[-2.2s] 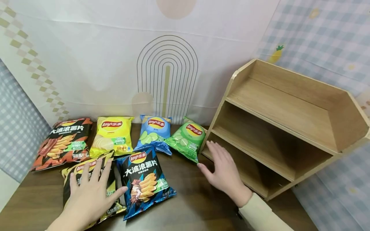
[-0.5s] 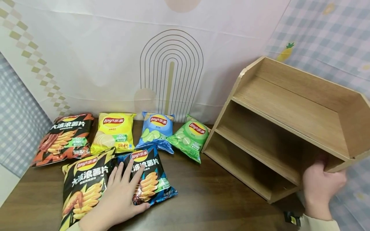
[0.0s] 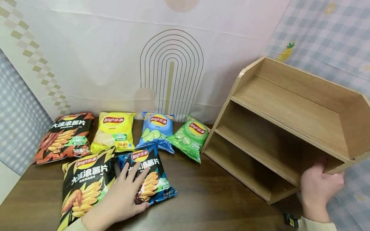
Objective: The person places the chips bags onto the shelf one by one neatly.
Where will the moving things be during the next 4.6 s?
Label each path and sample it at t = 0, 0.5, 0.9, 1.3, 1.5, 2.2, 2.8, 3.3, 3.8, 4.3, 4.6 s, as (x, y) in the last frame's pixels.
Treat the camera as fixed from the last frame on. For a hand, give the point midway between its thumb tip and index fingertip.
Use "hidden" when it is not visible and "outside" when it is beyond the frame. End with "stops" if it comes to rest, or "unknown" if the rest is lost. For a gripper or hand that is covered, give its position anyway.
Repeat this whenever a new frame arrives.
dark blue and black chips bag: (146, 178) (149, 185) (159, 189) (160, 189) (159, 189) (161, 187) (163, 189) (166, 189) (185, 190) (218, 190) (230, 185)
left hand: (153, 184) (156, 193) (163, 197) (156, 180) (153, 178) (152, 179) (154, 179) (157, 179) (175, 178) (208, 177) (220, 172)

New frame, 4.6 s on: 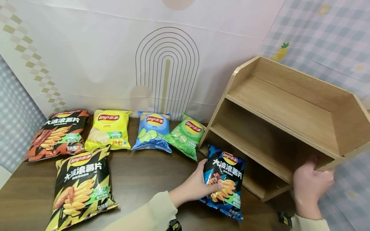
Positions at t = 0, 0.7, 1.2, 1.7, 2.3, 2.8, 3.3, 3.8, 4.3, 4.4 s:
dark blue and black chips bag: (224, 182) (231, 175) (229, 177) (227, 173) (236, 172) (244, 175) (246, 176) (246, 172) stops
left hand: (215, 170) (224, 164) (217, 175) (213, 167) (223, 168) (232, 171) (232, 175) (215, 173) (205, 160) (204, 157)

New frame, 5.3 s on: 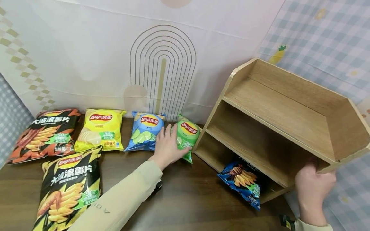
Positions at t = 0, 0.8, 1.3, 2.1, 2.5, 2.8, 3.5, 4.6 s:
green chips bag: (183, 137) (181, 140) (179, 144) (179, 145) (180, 145) (180, 145) (178, 145) (180, 165)
left hand: (185, 135) (183, 144) (183, 149) (174, 145) (174, 143) (174, 142) (172, 140) (172, 155)
right hand: (318, 153) (318, 153) (313, 145) stops

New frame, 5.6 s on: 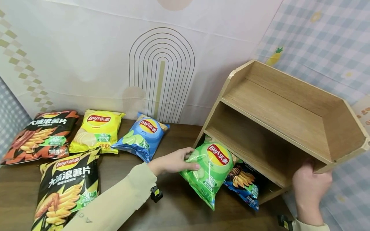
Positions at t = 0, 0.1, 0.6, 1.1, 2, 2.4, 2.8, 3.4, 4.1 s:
green chips bag: (209, 169) (210, 169) (213, 164) (209, 166) (208, 165) (208, 164) (212, 160) stops
left hand: (200, 160) (201, 160) (205, 154) (197, 160) (202, 165) (203, 166) (208, 158) (209, 159) (205, 169)

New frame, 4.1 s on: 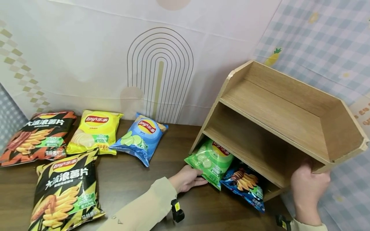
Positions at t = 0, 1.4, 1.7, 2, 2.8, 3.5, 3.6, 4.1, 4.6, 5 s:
left hand: (204, 170) (202, 173) (195, 175) (181, 171) (146, 171) (106, 170) (99, 170) (82, 169) (80, 170) (81, 174)

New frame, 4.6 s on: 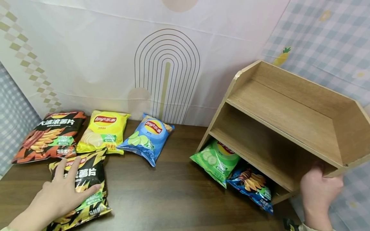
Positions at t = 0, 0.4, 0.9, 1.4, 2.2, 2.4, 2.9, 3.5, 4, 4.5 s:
black and yellow chips bag: (77, 189) (81, 193) (97, 194) (103, 191) (102, 191) (102, 190) (101, 190) (101, 191) (102, 192) (105, 193)
left hand: (89, 169) (90, 172) (109, 173) (108, 169) (95, 181) (96, 182) (88, 179) (89, 178) (90, 178) (94, 178)

